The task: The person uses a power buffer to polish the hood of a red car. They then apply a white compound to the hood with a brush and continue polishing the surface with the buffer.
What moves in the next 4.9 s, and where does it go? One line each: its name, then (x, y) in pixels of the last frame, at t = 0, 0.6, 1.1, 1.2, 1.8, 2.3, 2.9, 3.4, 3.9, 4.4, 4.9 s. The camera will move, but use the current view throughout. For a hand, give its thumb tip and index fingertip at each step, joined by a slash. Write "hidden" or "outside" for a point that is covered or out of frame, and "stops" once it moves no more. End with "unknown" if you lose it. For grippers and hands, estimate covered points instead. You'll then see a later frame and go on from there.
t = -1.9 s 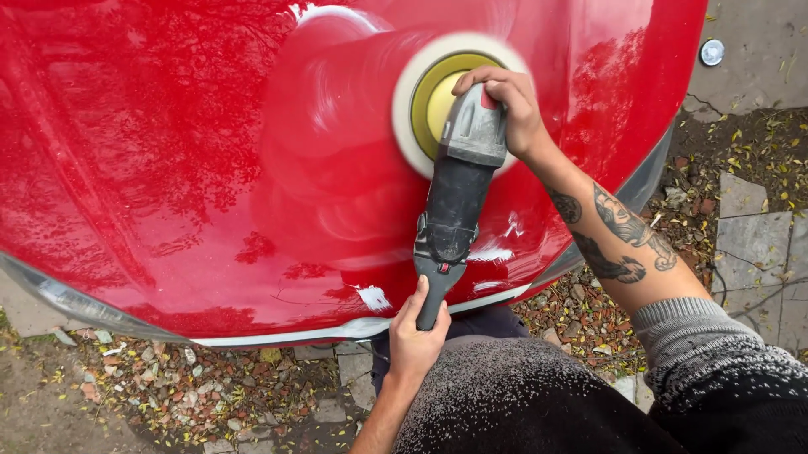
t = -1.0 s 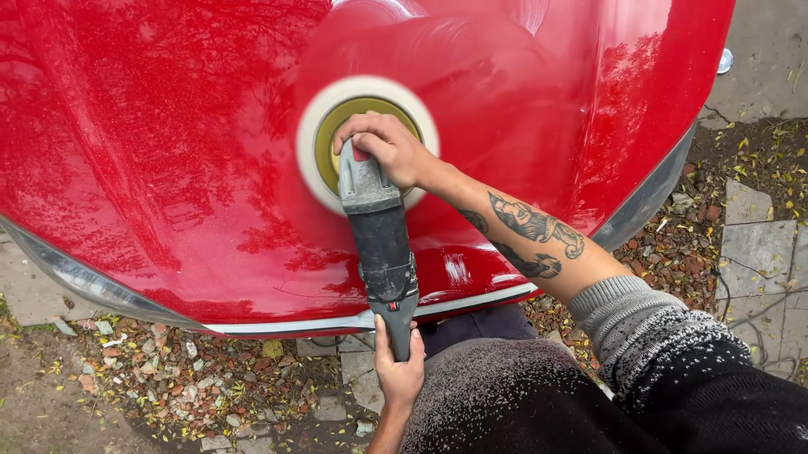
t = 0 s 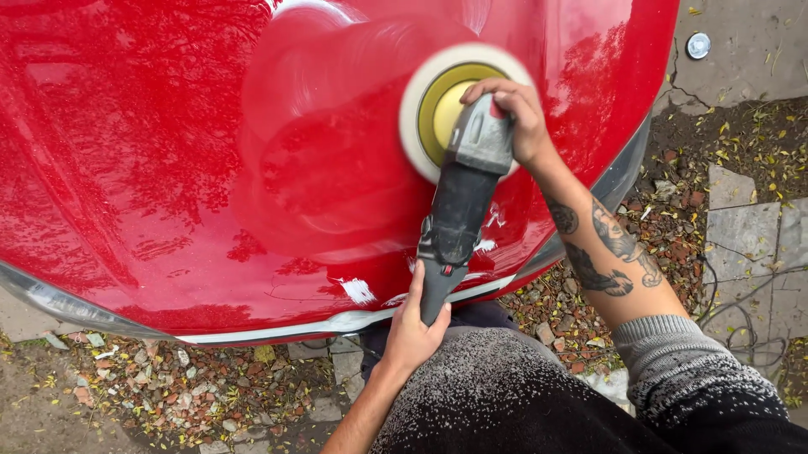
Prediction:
gray and black power buffer with round pad: (470, 179) (357, 157) (315, 117) (342, 117) (475, 58) (433, 77) (307, 141) (342, 134) (435, 105) (476, 115) (396, 172)
left hand: (448, 305)/(415, 257) (387, 288)/(340, 257) (350, 260)/(297, 230) (372, 257)/(321, 224) (449, 206)/(416, 153) (415, 224)/(381, 175) (347, 270)/(299, 241) (374, 265)/(328, 234) (429, 246)/(393, 202) (452, 256)/(423, 208) (410, 295)/(372, 262)
right hand: (504, 95)/(472, 101) (351, 67)/(328, 82) (298, 16)/(276, 35) (333, 15)/(309, 35) outside outside (289, 39)/(269, 59) (332, 32)/(311, 52) (459, 1)/(425, 16) (517, 15)/(481, 27) (403, 82)/(378, 95)

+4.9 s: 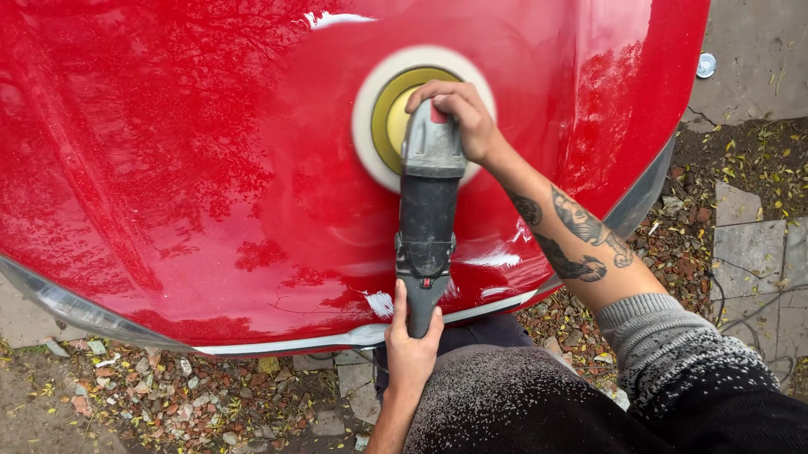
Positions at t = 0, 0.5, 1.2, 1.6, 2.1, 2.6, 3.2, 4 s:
gray and black power buffer with round pad: (429, 188) (318, 188) (439, 111) (490, 61) (386, 111) (283, 125) (397, 62) (436, 51)
left hand: (437, 311)/(399, 276) (375, 305)/(322, 286) (435, 246)/(393, 204) (470, 211)/(434, 160) (401, 249)/(355, 211) (339, 254)/(281, 230) (414, 210)/(365, 170) (443, 203)/(398, 158)
right hand: (443, 101)/(415, 112) (289, 101)/(269, 116) (459, 63)/(424, 33) (524, 6)/outside (395, 57)/(359, 30) (269, 75)/(225, 55) outside outside

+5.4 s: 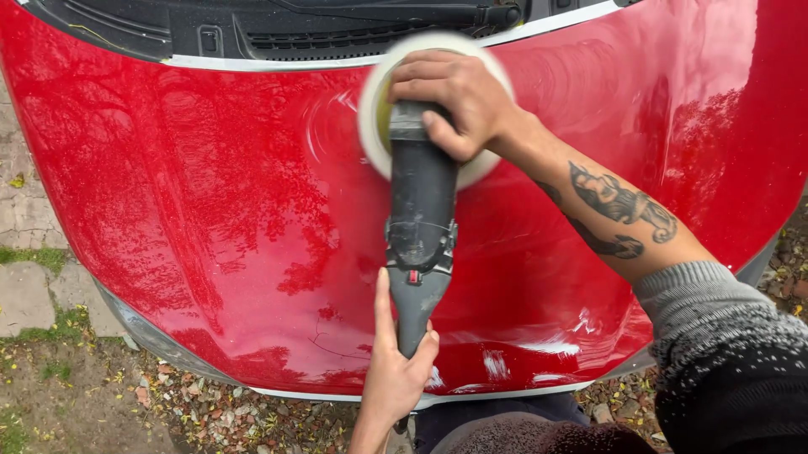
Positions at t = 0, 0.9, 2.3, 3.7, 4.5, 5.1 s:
gray and black power buffer with round pad: (423, 179) (420, 190) (567, 202) (486, 209) (462, 196) (536, 158)
left hand: (431, 334)/(374, 268) (428, 330)/(385, 276) (501, 333)/(484, 265) (470, 340)/(421, 286) (442, 335)/(386, 282) (510, 306)/(452, 251)
right hand: (428, 130)/(398, 101) (427, 144)/(402, 118) (616, 172)/(588, 127) (516, 172)/(481, 142) (500, 153)/(469, 119) (575, 114)/(542, 82)

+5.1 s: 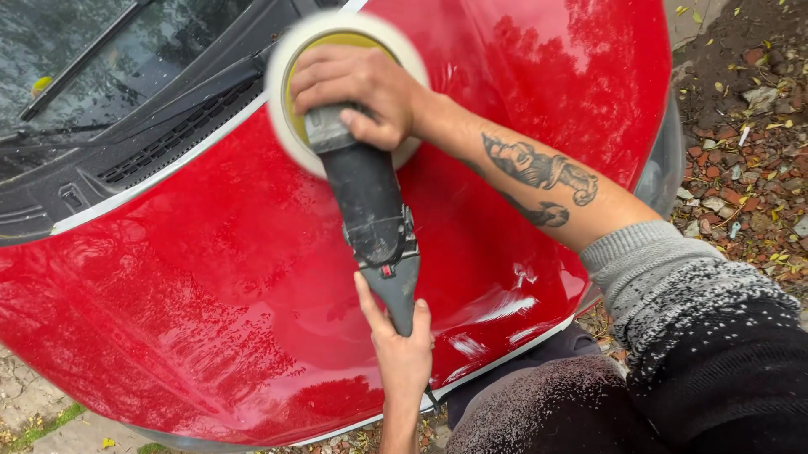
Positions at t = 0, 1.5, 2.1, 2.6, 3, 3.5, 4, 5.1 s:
gray and black power buffer with round pad: (359, 170) (345, 163) (462, 55) (305, 252) (308, 197) (366, 39) (296, 186) (379, 55)
left hand: (418, 304)/(347, 278) (419, 307)/(349, 271) (488, 239)/(421, 177) (383, 359)/(317, 339) (347, 347)/(277, 312) (363, 223)/(284, 163) (342, 339)/(265, 307) (404, 228)/(327, 181)
right hand: (349, 127)/(308, 110) (289, 58)/(289, 88) outside (244, 170)/(247, 186) (286, 76)/(264, 102) outside (269, 72)/(247, 96) outside

